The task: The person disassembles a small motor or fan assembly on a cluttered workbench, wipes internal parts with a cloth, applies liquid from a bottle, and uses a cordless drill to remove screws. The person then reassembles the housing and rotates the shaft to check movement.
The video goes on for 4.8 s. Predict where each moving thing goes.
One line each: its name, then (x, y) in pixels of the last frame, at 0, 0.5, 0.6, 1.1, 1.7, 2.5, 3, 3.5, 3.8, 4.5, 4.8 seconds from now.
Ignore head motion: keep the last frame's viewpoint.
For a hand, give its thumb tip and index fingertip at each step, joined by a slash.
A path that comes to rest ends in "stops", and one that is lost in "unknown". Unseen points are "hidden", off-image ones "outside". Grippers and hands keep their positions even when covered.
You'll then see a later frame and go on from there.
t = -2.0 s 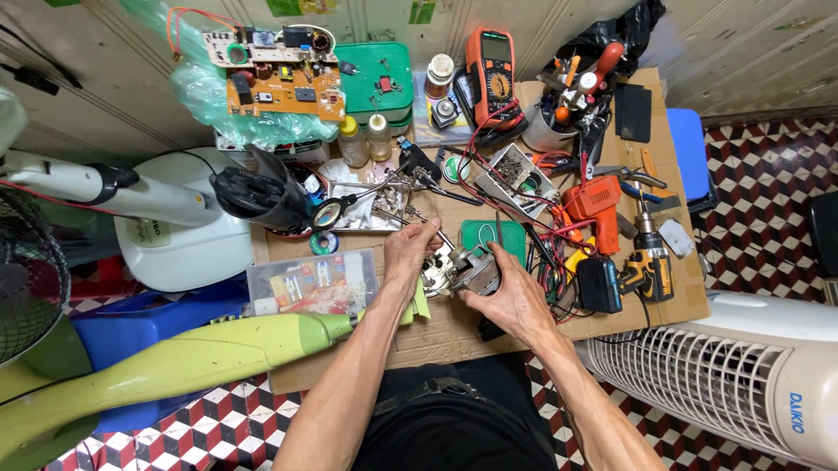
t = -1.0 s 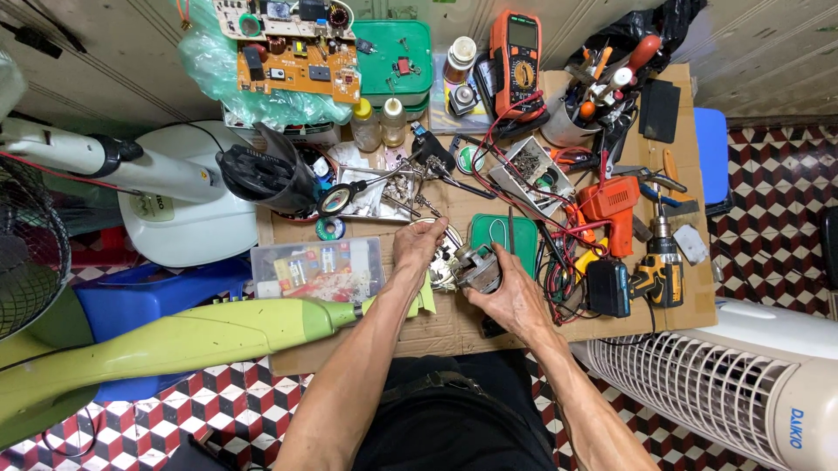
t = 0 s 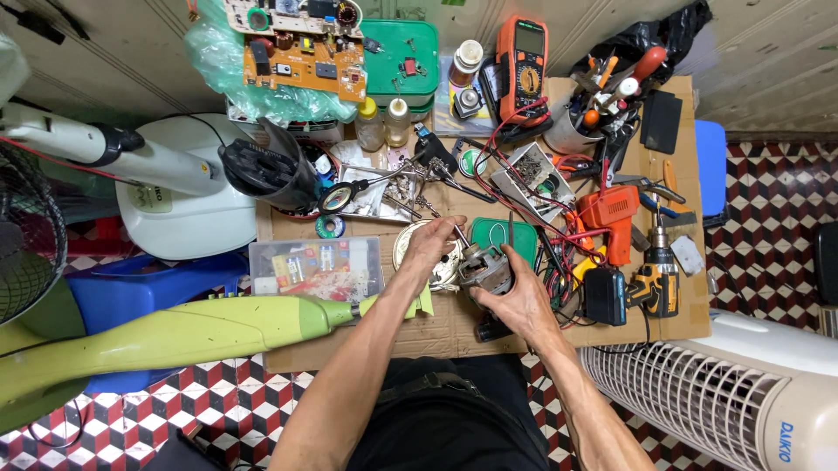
metal fan motor: (486, 271) (484, 272) (484, 272) (484, 272) (485, 271) (482, 271) (484, 272) (483, 271) (498, 263) (448, 264) (419, 278)
left hand: (459, 219)/(465, 224) (460, 225)/(465, 228) (460, 223)/(469, 225) (462, 226)/(455, 233) (459, 222)/(465, 223) (456, 223)/(461, 226) (460, 222)/(460, 228) (461, 219)/(456, 228) (460, 274)/(452, 257) (464, 285)/(438, 266) (415, 297)/(413, 276)
right hand: (473, 295)/(506, 246) (473, 295)/(506, 247) (473, 296)/(506, 248) (471, 295)/(509, 244) (472, 292)/(508, 243) (470, 294)/(507, 242) (472, 294)/(510, 243) (472, 294)/(511, 244) (481, 281)/(524, 246) (488, 260)/(481, 243) (578, 257)/(564, 258)

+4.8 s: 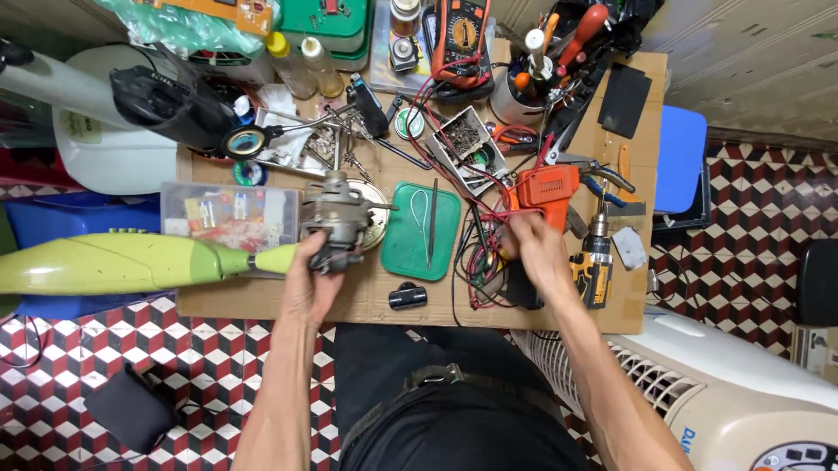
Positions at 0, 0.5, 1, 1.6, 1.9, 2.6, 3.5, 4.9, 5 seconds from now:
metal fan motor: (335, 220) (315, 231) (336, 218) (297, 208) (290, 204) (308, 208) stops
red-handled pliers: hidden hidden hidden hidden (475, 275) (497, 275) (575, 197) (511, 261) (480, 222)
tangled red and black wires: (482, 264) (482, 264) (482, 264) (482, 264) (478, 237) (492, 257) (531, 243) (405, 227) (405, 227)
left hand: (322, 236)/(335, 218) (291, 251)/(319, 222) (298, 229)/(315, 226) (282, 223)/(292, 209) (271, 222)/(281, 204) (270, 218)/(295, 196) (266, 211)/(291, 195) (275, 215)/(287, 200) (279, 218)/(292, 203)
right hand: (514, 219)/(505, 220) (485, 291)/(490, 282) (376, 219)/(376, 206) (346, 223)/(342, 211) (483, 255)/(486, 253) (509, 265)/(511, 273) (572, 219)/(572, 206) (517, 283)/(468, 273) (470, 241)/(430, 227)

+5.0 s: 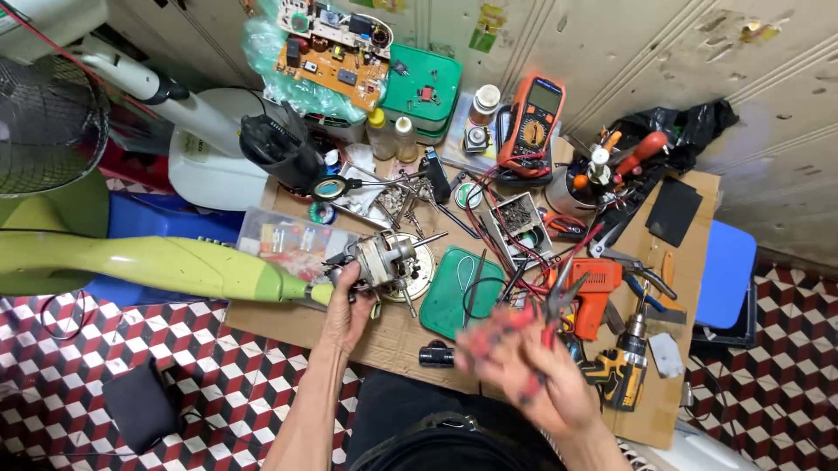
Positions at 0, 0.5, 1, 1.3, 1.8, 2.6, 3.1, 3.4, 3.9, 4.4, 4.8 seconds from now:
red-handled pliers: (545, 321) (485, 238) (488, 271) hidden hidden hidden hidden hidden hidden hidden hidden
right hand: (532, 336)/(497, 313) (472, 251)/(471, 241) (487, 291)/(499, 293) (460, 244)/(457, 236) (441, 253)/(442, 264) (458, 219)/(460, 275) (457, 233)/(453, 259) (446, 238)/(445, 257) (452, 236)/(452, 259) stops

